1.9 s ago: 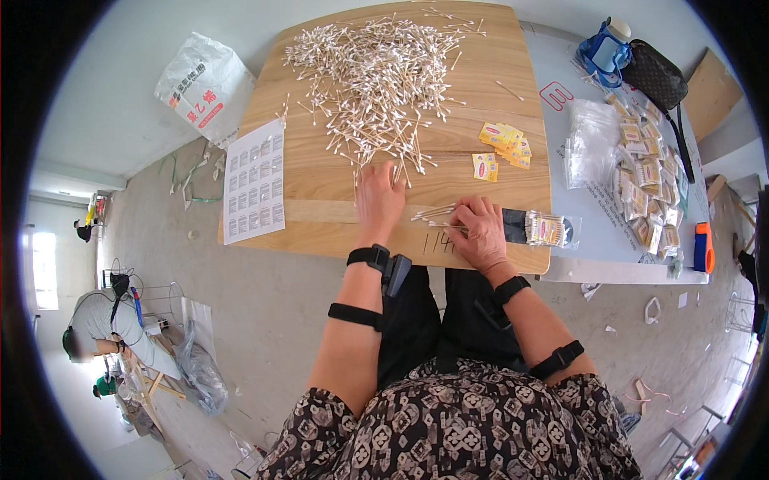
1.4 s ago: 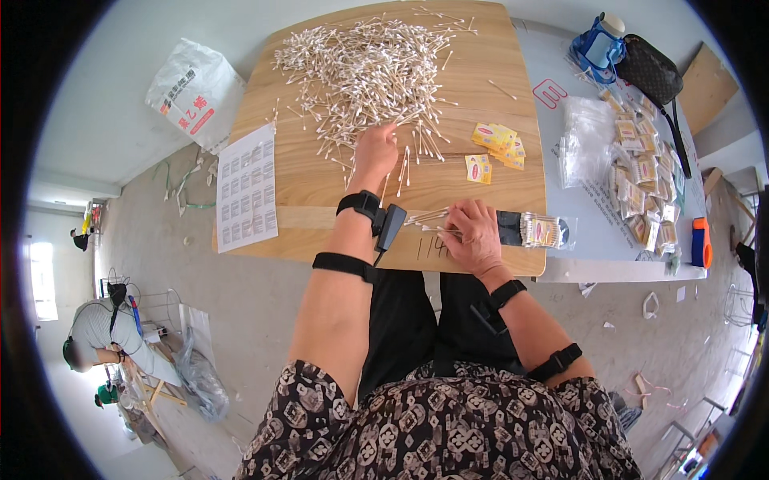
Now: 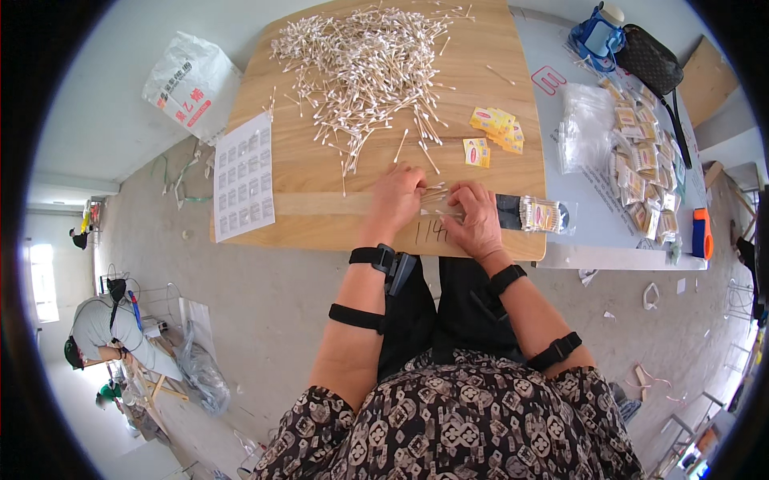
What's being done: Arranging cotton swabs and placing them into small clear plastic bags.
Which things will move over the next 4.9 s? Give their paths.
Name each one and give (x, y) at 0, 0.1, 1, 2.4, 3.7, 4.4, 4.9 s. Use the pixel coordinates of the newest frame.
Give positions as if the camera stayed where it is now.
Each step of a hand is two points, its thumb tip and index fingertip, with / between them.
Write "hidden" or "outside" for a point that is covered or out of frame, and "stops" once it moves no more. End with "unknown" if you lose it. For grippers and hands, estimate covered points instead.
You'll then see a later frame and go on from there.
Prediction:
left hand: (419, 188)/(419, 184) (421, 188)/(423, 181) (430, 232)/(426, 208) (446, 218)/(426, 177) (453, 231)/(435, 184) (454, 223)/(433, 178) (454, 223)/(432, 178)
right hand: (448, 217)/(456, 205) (449, 216)/(456, 206) (465, 197)/(465, 192) (469, 192)/(467, 188) (472, 193)/(471, 180) (463, 212)/(461, 207) (458, 209)/(454, 198)

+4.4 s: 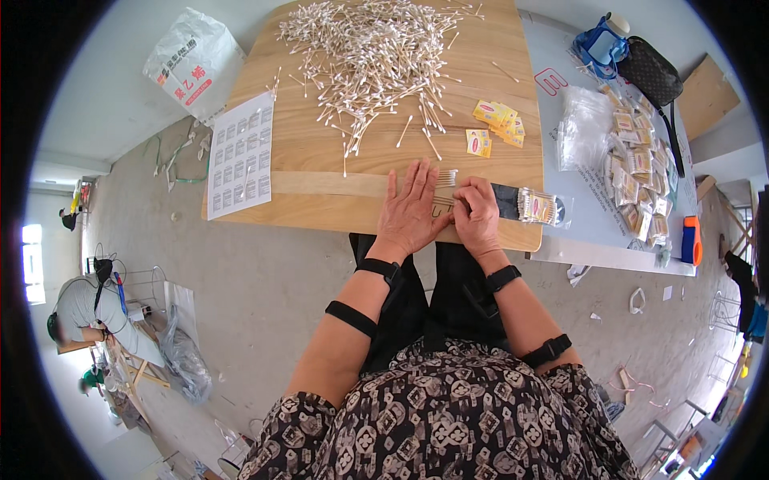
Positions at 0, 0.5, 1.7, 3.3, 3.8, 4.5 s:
single cotton swab: (433, 144) (433, 144) (433, 144) (436, 122) (441, 172) hidden
left hand: (451, 212)/(433, 166) (451, 212)/(432, 166) (448, 210)/(433, 166) (426, 135)/(424, 132) (434, 171)/(433, 171) (412, 183)/(390, 156)
right hand: (461, 201)/(460, 196) (456, 198)/(453, 186) (450, 197)/(454, 177) (445, 203)/(455, 183) (457, 199)/(463, 179) (476, 184)/(476, 169)

